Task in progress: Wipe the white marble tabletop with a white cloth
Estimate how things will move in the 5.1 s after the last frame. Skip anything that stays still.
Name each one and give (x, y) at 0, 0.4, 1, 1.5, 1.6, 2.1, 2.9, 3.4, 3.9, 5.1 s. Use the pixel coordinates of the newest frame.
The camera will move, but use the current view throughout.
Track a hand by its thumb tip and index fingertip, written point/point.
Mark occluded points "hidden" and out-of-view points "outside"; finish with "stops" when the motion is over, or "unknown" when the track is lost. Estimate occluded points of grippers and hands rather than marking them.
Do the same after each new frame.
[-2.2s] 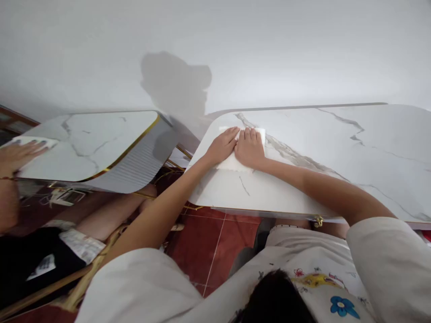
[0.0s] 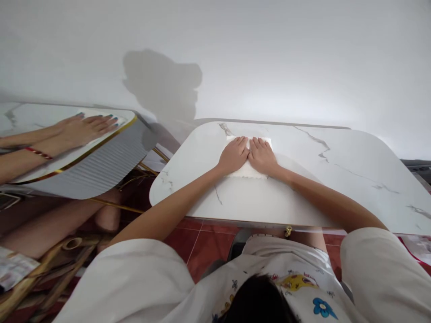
white cloth: (249, 158) (258, 194) (273, 148) (269, 129) (269, 129) (270, 142) (299, 198) (293, 143) (289, 132) (325, 191)
left hand: (247, 148)/(249, 140) (257, 183)/(259, 166) (271, 139)/(274, 133) (268, 119)/(272, 121) (268, 119)/(272, 121) (269, 134)/(271, 128) (298, 189)/(297, 168) (290, 135)/(293, 129) (288, 125)/(292, 122) (324, 181)/(325, 165)
right hand: (251, 151)/(251, 140) (261, 188)/(260, 170) (274, 142)/(273, 132) (271, 121)/(270, 122) (272, 121)/(270, 122) (273, 137)/(273, 128) (303, 190)/(300, 170) (297, 138)/(295, 129) (293, 127)/(292, 120) (330, 184)/(324, 165)

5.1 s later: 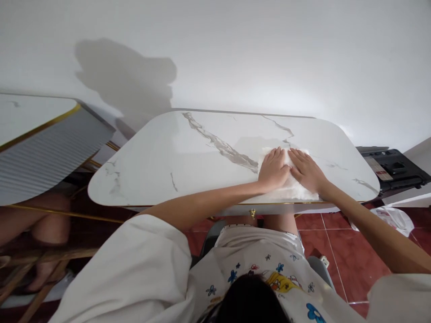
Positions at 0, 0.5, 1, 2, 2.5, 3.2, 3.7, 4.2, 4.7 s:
white cloth: (287, 174) (278, 134) (274, 124) (292, 184) (299, 148) (288, 125) (291, 146) (311, 182) (312, 148)
left hand: (285, 165)/(287, 150) (274, 123)/(279, 122) (274, 115)/(278, 115) (293, 177)/(290, 160) (297, 139)/(297, 132) (288, 117)/(290, 114) (291, 141)/(289, 129) (312, 173)/(307, 157) (315, 140)/(312, 131)
right hand: (290, 166)/(286, 150) (280, 127)/(278, 119) (277, 118)/(276, 114) (294, 177)/(289, 159) (298, 141)/(296, 132) (291, 118)/(287, 114) (292, 142)/(288, 131) (315, 176)/(311, 158) (316, 141)/(314, 133)

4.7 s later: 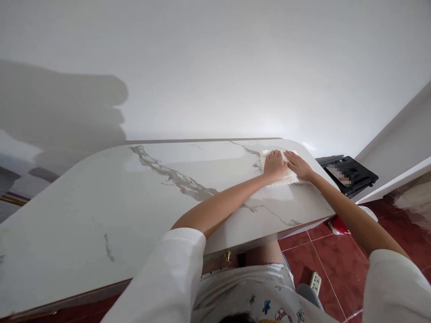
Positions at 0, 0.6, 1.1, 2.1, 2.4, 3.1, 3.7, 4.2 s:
white cloth: (283, 168) (271, 147) (275, 161) (302, 184) (289, 162) (281, 150) (294, 188) (316, 188)
left hand: (284, 160)/(280, 151) (272, 141)/(270, 135) (275, 156)/(271, 147) (306, 177)/(299, 165) (293, 156)/(287, 147) (283, 146)/(280, 139) (299, 183)/(293, 169) (322, 182)/(312, 168)
right hand: (285, 161)/(283, 153) (273, 143)/(272, 136) (277, 156)/(274, 148) (307, 176)/(300, 165) (292, 156)/(288, 148) (283, 145)/(280, 140) (299, 182)/(293, 169) (321, 180)/(313, 169)

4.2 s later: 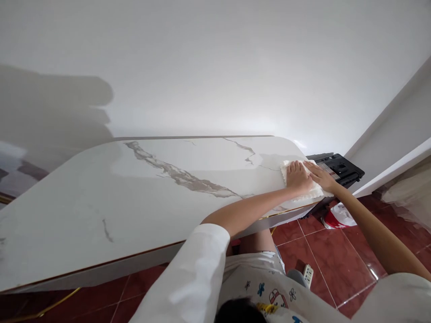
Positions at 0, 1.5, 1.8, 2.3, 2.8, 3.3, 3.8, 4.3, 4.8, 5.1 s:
white cloth: (303, 180) (190, 149) (143, 151) (87, 169) (4, 254) (95, 218) (130, 158) (138, 149) (105, 190) (81, 233)
left hand: (308, 174)/(300, 162) (187, 144)/(191, 137) (140, 141)/(151, 137) (83, 161)/(103, 150) outside/(34, 201) (88, 202)/(108, 182) (123, 148)/(136, 141) (131, 142)/(140, 135) (97, 177)/(111, 164) (73, 221)/(91, 196)
right hand: (307, 172)/(301, 163) (189, 146)/(194, 139) (138, 147)/(145, 136) (75, 164)/(91, 147) outside/(18, 212) (82, 212)/(100, 186) (128, 151)/(136, 142) (133, 143)/(142, 135) (98, 181)/(113, 164) (69, 227)/(88, 197)

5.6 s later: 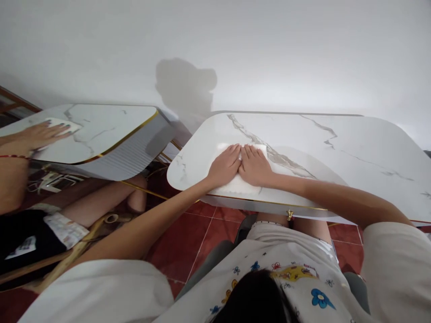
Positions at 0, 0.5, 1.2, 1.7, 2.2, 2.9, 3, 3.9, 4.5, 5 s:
white cloth: (240, 169) (248, 128) (250, 120) (239, 148) (244, 179) (267, 125) (267, 121) (261, 143) (282, 176) (281, 133)
left hand: (240, 158)/(242, 147) (248, 120)/(252, 115) (249, 113)/(254, 112) (238, 139)/(243, 132) (246, 168)/(248, 155) (267, 118)/(270, 115) (266, 115)/(271, 113) (261, 135)/(266, 128) (284, 166)/(285, 152) (281, 125)/(284, 123)
right hand: (241, 163)/(243, 147) (249, 123)/(250, 114) (250, 115)/(252, 110) (240, 143)/(241, 131) (247, 175)/(248, 157) (268, 121)/(267, 112) (268, 117)/(267, 110) (263, 139)/(264, 127) (286, 171)/(284, 154) (286, 125)/(283, 119)

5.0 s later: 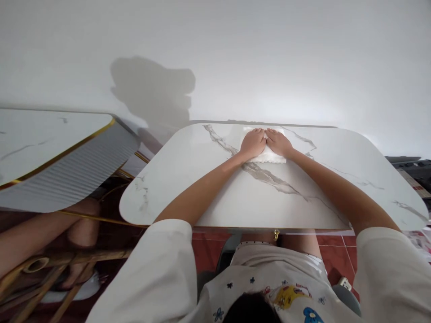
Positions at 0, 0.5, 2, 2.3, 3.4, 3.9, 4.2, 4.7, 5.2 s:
white cloth: (264, 145) (262, 132) (277, 204) (277, 175) (273, 137) (273, 169) (282, 201) (294, 164) (284, 133)
left hand: (263, 137)/(266, 135) (260, 123)/(264, 127) (275, 194)/(275, 175) (276, 167)/(277, 155) (274, 131)/(275, 126) (273, 163)/(274, 151) (283, 193)/(285, 173) (293, 159)/(296, 148) (284, 128)/(287, 126)
right hand: (268, 138)/(264, 131) (265, 124)/(263, 127) (281, 196)/(276, 176) (281, 168)/(276, 155) (277, 132)/(275, 124) (276, 164)/(274, 151) (287, 194)/(281, 174) (297, 160)/(292, 147) (288, 128)/(284, 122)

